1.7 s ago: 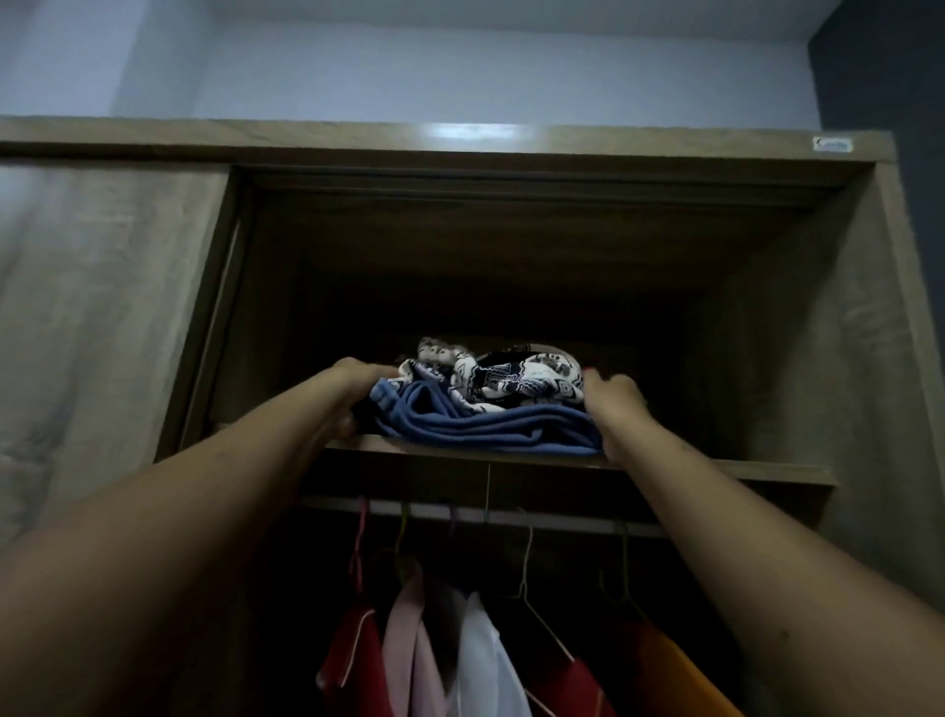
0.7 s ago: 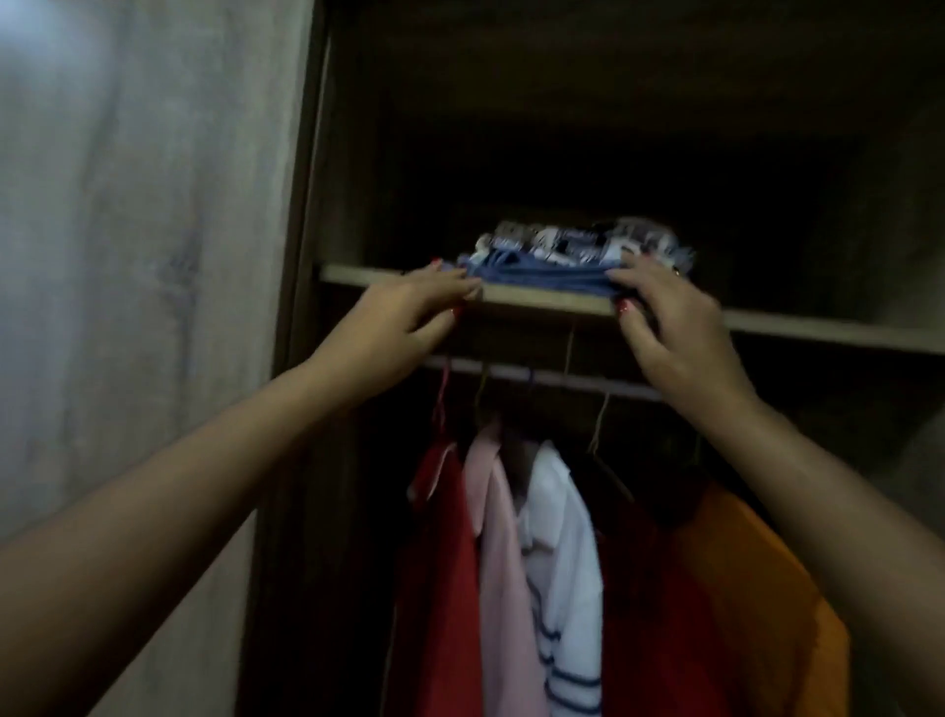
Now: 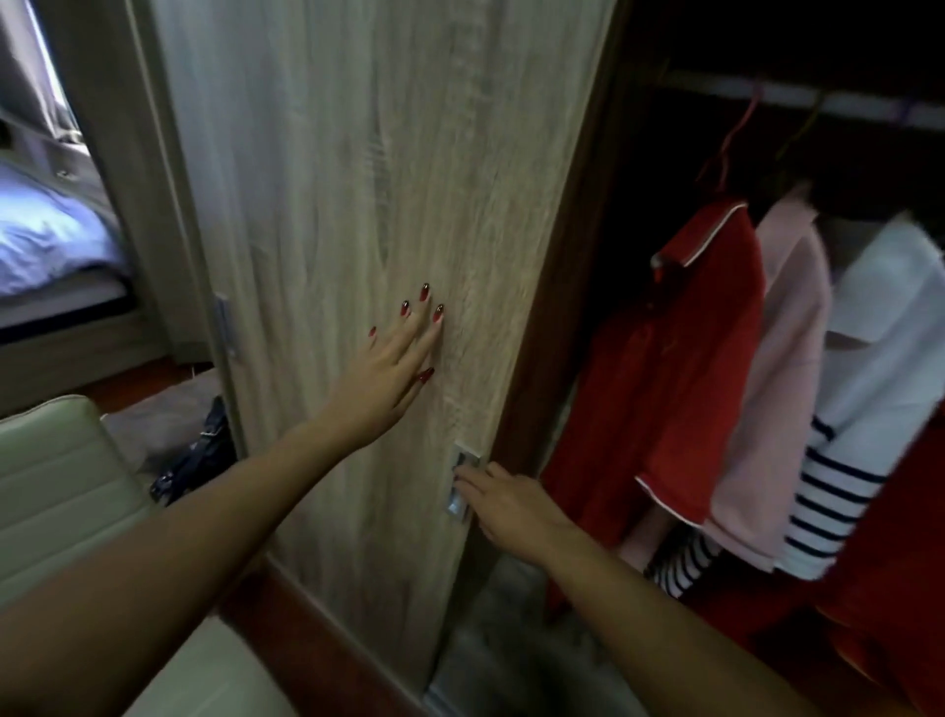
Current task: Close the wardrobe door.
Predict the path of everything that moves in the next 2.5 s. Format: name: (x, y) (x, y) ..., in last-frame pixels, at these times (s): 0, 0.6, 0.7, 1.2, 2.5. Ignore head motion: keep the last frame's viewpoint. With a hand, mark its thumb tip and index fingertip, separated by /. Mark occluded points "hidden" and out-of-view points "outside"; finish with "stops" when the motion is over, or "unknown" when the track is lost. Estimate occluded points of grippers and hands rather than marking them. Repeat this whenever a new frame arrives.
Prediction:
wooden sliding wardrobe door: (369, 281) (402, 312) (427, 319) (678, 405) outside
left hand: (429, 371)/(434, 313) (484, 420)/(486, 358) (523, 448)/(528, 386) (659, 535)/(701, 486) outside
right hand: (475, 511)/(451, 478) (516, 557)/(499, 512) (551, 602)/(538, 561) outside/(719, 657) outside

